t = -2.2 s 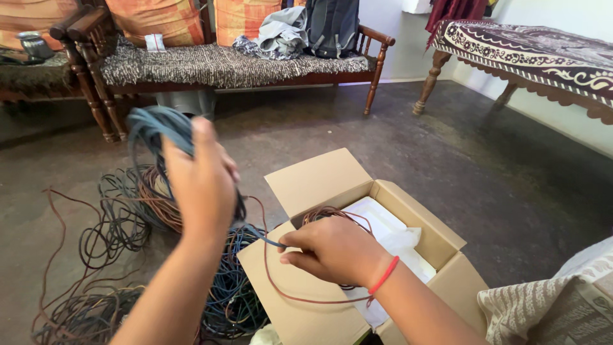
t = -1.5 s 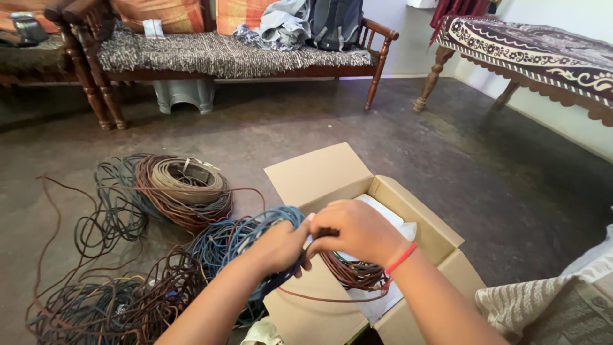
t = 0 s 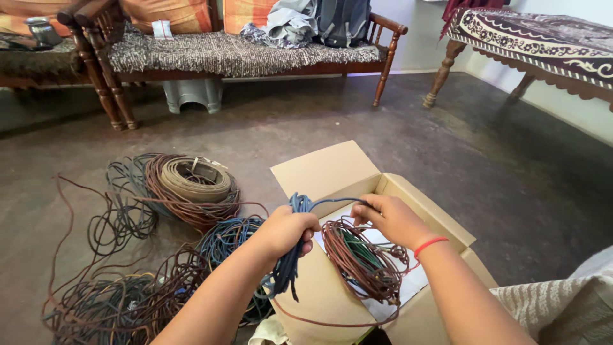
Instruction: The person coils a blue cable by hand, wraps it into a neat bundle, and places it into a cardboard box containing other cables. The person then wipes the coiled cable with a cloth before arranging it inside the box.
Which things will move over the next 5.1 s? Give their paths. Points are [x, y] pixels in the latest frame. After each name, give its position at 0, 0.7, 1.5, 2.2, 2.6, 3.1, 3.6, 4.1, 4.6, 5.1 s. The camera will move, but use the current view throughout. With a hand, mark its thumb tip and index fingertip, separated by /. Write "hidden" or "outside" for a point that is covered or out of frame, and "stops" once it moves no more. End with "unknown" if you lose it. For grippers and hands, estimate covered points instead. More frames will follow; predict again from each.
blue cable coil: [290, 244] [284, 249] [279, 249] [280, 256] [283, 260] [284, 269] [285, 273] [288, 271] [281, 269] [280, 268]
left hand: [318, 224]/[309, 232] [314, 239]/[305, 249] [308, 242]/[300, 252] [309, 243]/[301, 253] [312, 249]/[307, 257] [317, 263]/[311, 269] [318, 265]/[312, 272] [318, 262]/[312, 269] [311, 258]/[304, 267] [310, 266]/[303, 274]
right hand: [357, 210]/[356, 215] [378, 246]/[368, 245] [395, 247]/[392, 241] [391, 243]/[391, 243] [390, 244]/[393, 250] [395, 247]/[399, 249] [395, 256]/[395, 253] [393, 253]/[389, 251] [386, 214]/[385, 213] [404, 241]/[411, 232]

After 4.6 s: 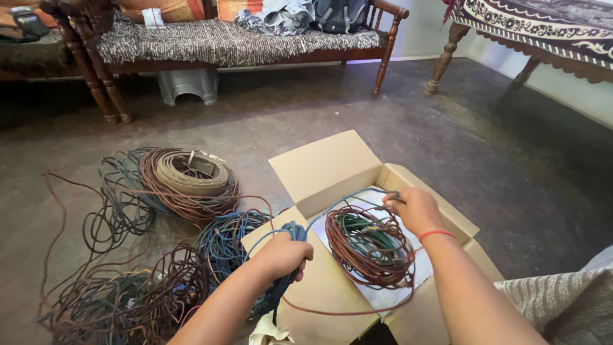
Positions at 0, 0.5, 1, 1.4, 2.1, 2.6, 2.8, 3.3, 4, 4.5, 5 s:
blue cable coil: [281, 264] [279, 264] [280, 265] [277, 266] [282, 282] [287, 276] [288, 274] [282, 272] [269, 266] [263, 263] [264, 257]
left hand: [311, 253]/[304, 262] [310, 261]/[303, 270] [310, 258]/[304, 267] [308, 263]/[302, 271] [313, 282]/[306, 292] [323, 281]/[316, 291] [326, 282]/[318, 292] [319, 282]/[311, 293] [308, 275]/[301, 288] [302, 277]/[295, 287] [303, 269]/[295, 275]
right hand: [388, 205]/[388, 204] [406, 232]/[414, 223] [388, 247]/[393, 247] [391, 226]/[395, 219] [393, 252]/[390, 244] [386, 215]/[383, 214] [384, 217]/[379, 211] [392, 228]/[390, 231] [391, 247]/[400, 238] [401, 229]/[409, 227] [408, 171]/[411, 175]

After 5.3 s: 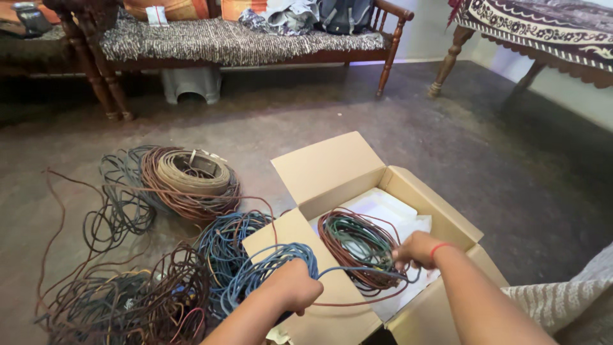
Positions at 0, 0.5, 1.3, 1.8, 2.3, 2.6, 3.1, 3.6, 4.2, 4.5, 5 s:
blue cable coil: [271, 272] [270, 272] [305, 247] [317, 238] [314, 225] [311, 217] [308, 211] [304, 197] [301, 197] [287, 207] [254, 209]
brown and green cable bundle: [359, 249] [358, 250] [373, 261] [378, 263] [373, 266] [367, 264] stops
left hand: [310, 287]/[299, 298] [308, 289]/[298, 299] [340, 273]/[324, 228] [350, 260]/[332, 223] [343, 240]/[323, 207] [340, 235]/[319, 199] [337, 232]/[317, 190] [332, 225]/[308, 186] [337, 225]/[309, 183] [324, 217]/[302, 202] [296, 217]/[282, 212]
right hand: [397, 257]/[397, 262] [387, 258]/[380, 259] [369, 253]/[369, 261] [363, 252]/[362, 255] [354, 234]/[352, 238] [352, 226]/[353, 224] [346, 216]/[343, 213] [338, 210]/[338, 207] [364, 211]/[365, 215] [386, 189]/[386, 193] [341, 207]/[338, 178]

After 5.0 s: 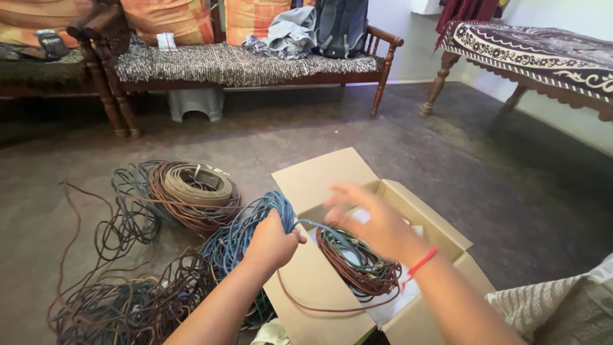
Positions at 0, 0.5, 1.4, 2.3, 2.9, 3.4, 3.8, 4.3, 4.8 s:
blue cable coil: [259, 222] [286, 219] [308, 203] [302, 200] [317, 202] [310, 219] [309, 231] [318, 240] [310, 230]
left hand: [297, 230]/[284, 225] [321, 231]/[308, 224] [303, 184]/[294, 193] [291, 184]/[292, 191] [302, 188]/[298, 200] [277, 172]/[286, 207] [300, 187]/[295, 214] [326, 262]/[319, 213] [306, 218]/[306, 206]
right hand: [339, 219]/[336, 193] [350, 198]/[348, 198] [344, 196]/[335, 201] [320, 201]/[318, 210] [336, 204]/[331, 203] [333, 199]/[336, 191] [320, 230]/[322, 198] [328, 237]/[324, 217] [316, 222]/[317, 204]

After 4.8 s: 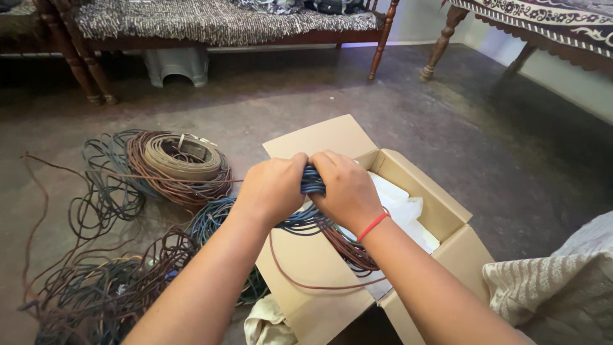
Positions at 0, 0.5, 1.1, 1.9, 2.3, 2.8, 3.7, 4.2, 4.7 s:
blue cable coil: [305, 196] [287, 208] [266, 194] [273, 225] [270, 220] [247, 197] [300, 193] [281, 188] [297, 176]
cream cloth: [267, 322] [267, 322] [267, 322] [261, 327] [265, 332] [281, 237] [341, 183] [353, 167] [360, 166]
left hand: [299, 183]/[300, 169] [275, 187]/[278, 180] [253, 184]/[251, 190] [258, 217]/[256, 223] [256, 215]/[254, 218] [231, 194]/[231, 198] [302, 196]/[289, 186] [287, 183]/[273, 181] [287, 176]/[285, 176]
right hand: [311, 188]/[312, 167] [284, 178]/[293, 170] [263, 273]/[259, 253] [285, 344]/[251, 309] [260, 307]/[263, 309] [323, 182]/[313, 181] [377, 120]/[370, 121] [429, 101]/[416, 106] [409, 125]/[402, 113]

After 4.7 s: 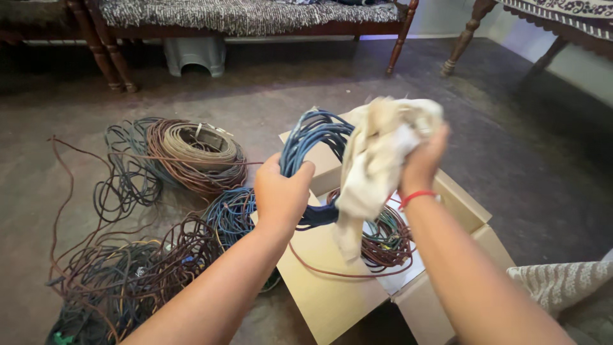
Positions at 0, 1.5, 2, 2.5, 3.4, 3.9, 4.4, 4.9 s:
blue cable coil: [318, 165] [302, 196] [297, 168] [317, 171] [344, 159] [344, 181] [323, 182] [334, 215]
cream cloth: [381, 158] [321, 143] [456, 86] [369, 118] [400, 125] [386, 116] [381, 93] [320, 137]
left hand: [309, 164]/[306, 165] [311, 170]/[295, 130] [283, 152]/[274, 155] [317, 166]/[312, 167] [354, 182]/[345, 166] [347, 169]/[349, 163] [348, 182]/[318, 186] [357, 175]/[362, 157]
right hand: [432, 119]/[426, 107] [316, 166]/[334, 121] [481, 79]/[494, 70] [383, 103]/[399, 87] [411, 98]/[402, 93] [384, 101]/[393, 82] [390, 90]/[425, 54] [312, 137]/[332, 111]

